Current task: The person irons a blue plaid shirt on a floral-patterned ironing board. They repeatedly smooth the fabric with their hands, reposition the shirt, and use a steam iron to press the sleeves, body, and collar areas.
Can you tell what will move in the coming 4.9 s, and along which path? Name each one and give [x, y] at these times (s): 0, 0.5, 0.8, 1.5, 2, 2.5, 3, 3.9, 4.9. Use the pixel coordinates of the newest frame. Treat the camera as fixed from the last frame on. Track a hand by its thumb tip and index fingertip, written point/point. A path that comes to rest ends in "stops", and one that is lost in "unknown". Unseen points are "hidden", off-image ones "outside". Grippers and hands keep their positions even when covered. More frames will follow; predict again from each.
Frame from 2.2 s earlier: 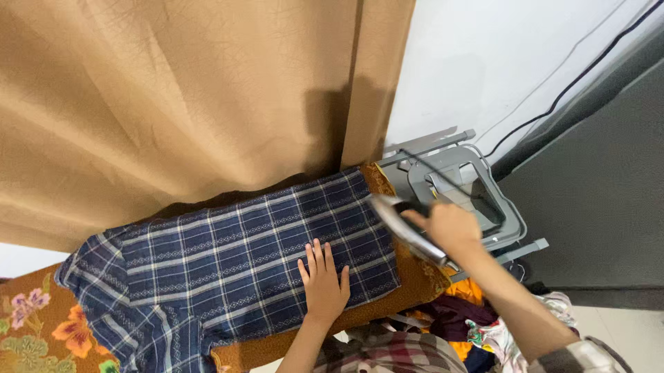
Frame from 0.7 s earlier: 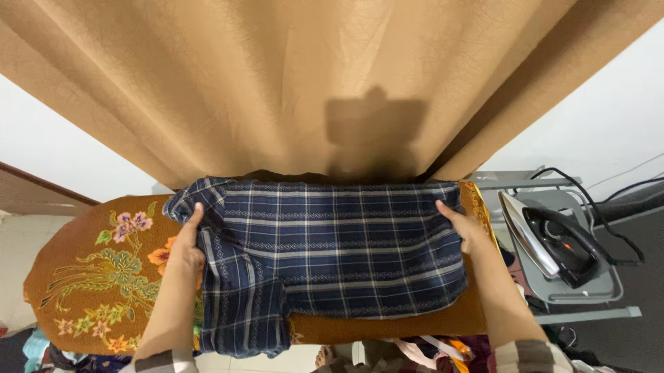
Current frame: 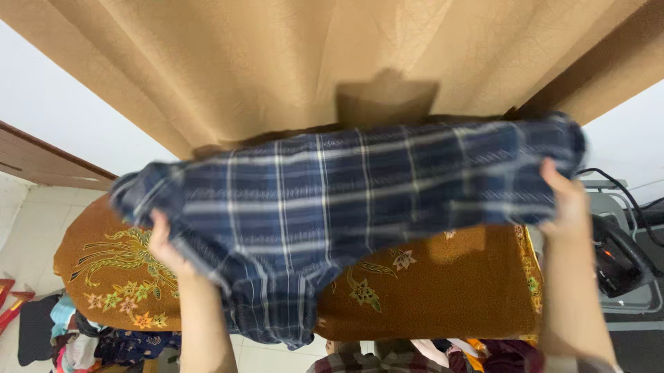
blue plaid shirt: [332, 202] [348, 269] [352, 265] [344, 259] [338, 249] [338, 249] [338, 249] [337, 240] [355, 245]
black and silver iron: [612, 259] [612, 259] [612, 259] [612, 259] [591, 237] [505, 251] [264, 274] [219, 227] [231, 216]
left hand: [160, 213]/[173, 193] [212, 338]/[220, 331] [196, 341]/[200, 332] [173, 329]/[152, 331] [454, 287]/[439, 255] [284, 286]/[253, 275] [179, 298]/[139, 304] [155, 267]/[159, 272] [199, 212]/[200, 218]
right hand: [545, 163]/[541, 154] [503, 312]/[505, 303] [513, 320]/[513, 317] [517, 320]/[526, 321] [580, 228]/[613, 218] [503, 249]/[523, 238] [264, 284]/[289, 259] [225, 221]/[258, 212] [234, 220]/[264, 210]

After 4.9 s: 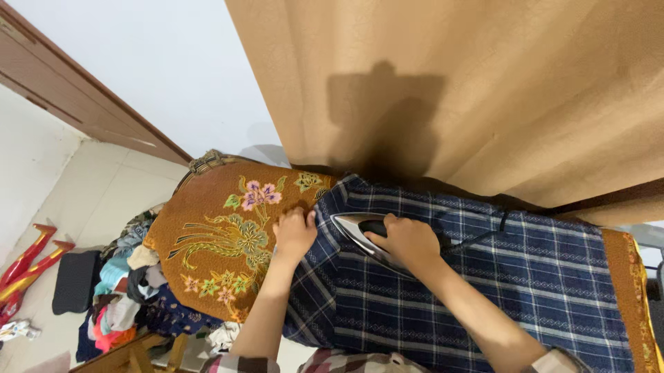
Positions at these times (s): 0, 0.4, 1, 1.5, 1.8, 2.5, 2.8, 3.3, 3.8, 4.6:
blue plaid shirt: [456, 280] [456, 274] [443, 278] [443, 278] [443, 278] [443, 278] [443, 278] [443, 278] [443, 278] [416, 276]
black and silver iron: [382, 238] [349, 206] [388, 242] [495, 280] [452, 282] [536, 304] [535, 261] [568, 333] [613, 301] [537, 271]
left hand: [309, 213]/[305, 217] [309, 222]/[302, 221] [351, 231]/[333, 205] [366, 237]/[352, 215] [416, 249]/[396, 221] [441, 278]/[433, 246] [441, 277]/[433, 246] [473, 279]/[454, 252] [556, 324]/[543, 290] [294, 300]/[245, 320]
right hand: [364, 235]/[390, 230] [340, 199]/[365, 197] [387, 235]/[416, 240] [497, 261]/[520, 279] [459, 274]/[484, 287] [553, 291]/[567, 313] [548, 249]/[569, 265] [583, 323]/[606, 342] [628, 291]/[653, 309] [544, 264]/[565, 265]

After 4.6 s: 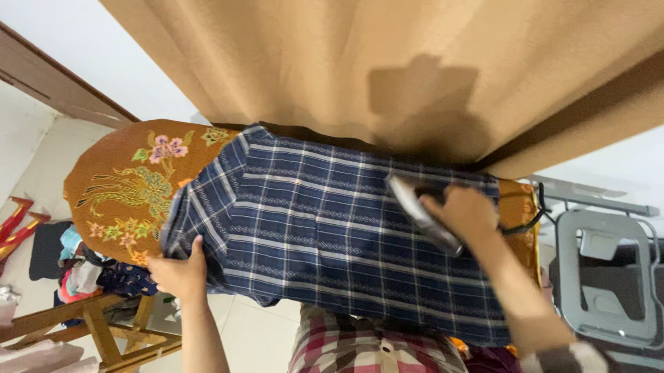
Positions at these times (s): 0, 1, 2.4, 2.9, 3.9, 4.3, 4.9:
blue plaid shirt: [337, 228] [354, 232] [355, 228] [362, 223] [352, 233] [348, 244] [353, 227]
black and silver iron: [427, 212] [492, 250] [609, 270] stops
left hand: [200, 241]/[152, 257] [369, 228]/[342, 196] [237, 195]/[195, 183] [235, 133]/[241, 136] [222, 265]/[207, 257] [182, 270]/[168, 262] [264, 127]/[265, 144]
right hand: [422, 201]/[449, 204] [492, 229]/[527, 235] [492, 229]/[513, 233] [522, 185]/[516, 189] [505, 307]/[511, 293] [488, 338]/[505, 337] [475, 180]/[489, 182]

